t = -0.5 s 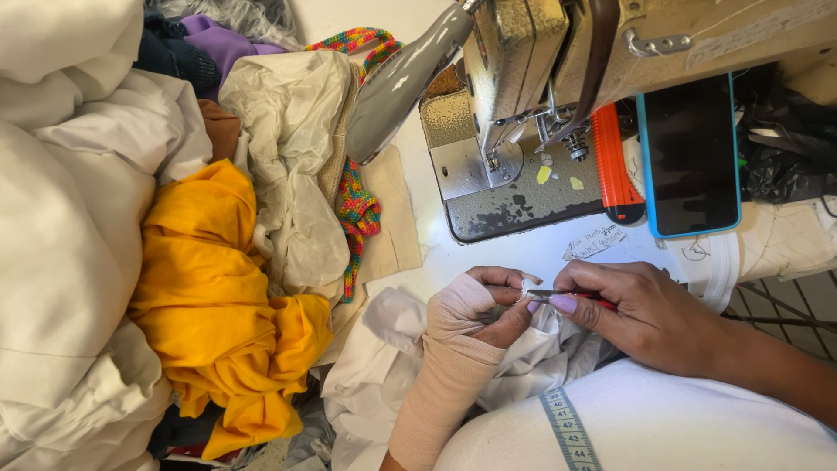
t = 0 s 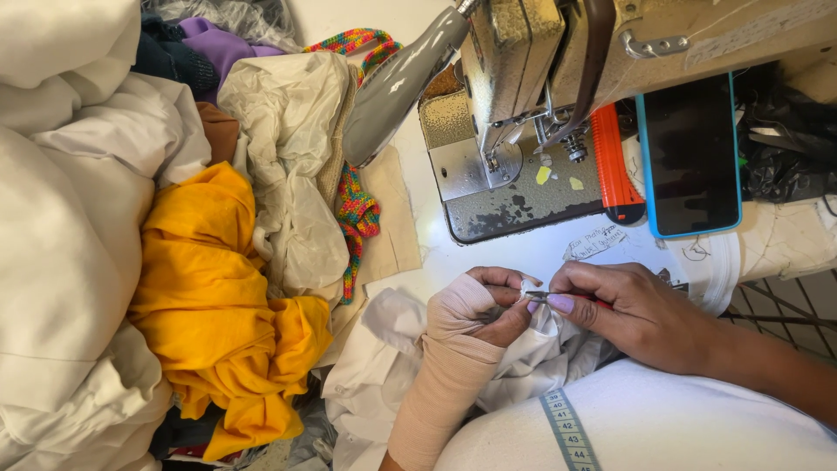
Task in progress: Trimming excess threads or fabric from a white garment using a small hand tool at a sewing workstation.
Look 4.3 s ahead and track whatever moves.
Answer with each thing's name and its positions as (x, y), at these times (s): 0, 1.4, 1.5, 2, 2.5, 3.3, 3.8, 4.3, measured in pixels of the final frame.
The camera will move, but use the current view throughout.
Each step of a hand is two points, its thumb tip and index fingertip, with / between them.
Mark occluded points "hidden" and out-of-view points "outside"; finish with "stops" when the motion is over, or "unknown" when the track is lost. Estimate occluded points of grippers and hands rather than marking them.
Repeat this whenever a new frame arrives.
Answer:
red-handled thread snips: (573, 297) (571, 283) (570, 280) (608, 280) (586, 255) (597, 282) (558, 297) (546, 300)
white garment: (526, 353) (531, 358) (533, 357) (544, 351) (538, 348) (532, 350) stops
left hand: (533, 302)/(531, 296) (537, 304)/(537, 301) (540, 304)/(537, 305) (546, 305)/(541, 310) (542, 306)/(533, 311) (535, 302)/(533, 297) stops
right hand: (557, 304)/(558, 316) (540, 307)/(535, 290) (543, 312)/(540, 290) (568, 291)/(577, 295) (548, 294)/(546, 276) (562, 301)/(550, 294) (564, 308)/(565, 313) (557, 301)/(567, 325)

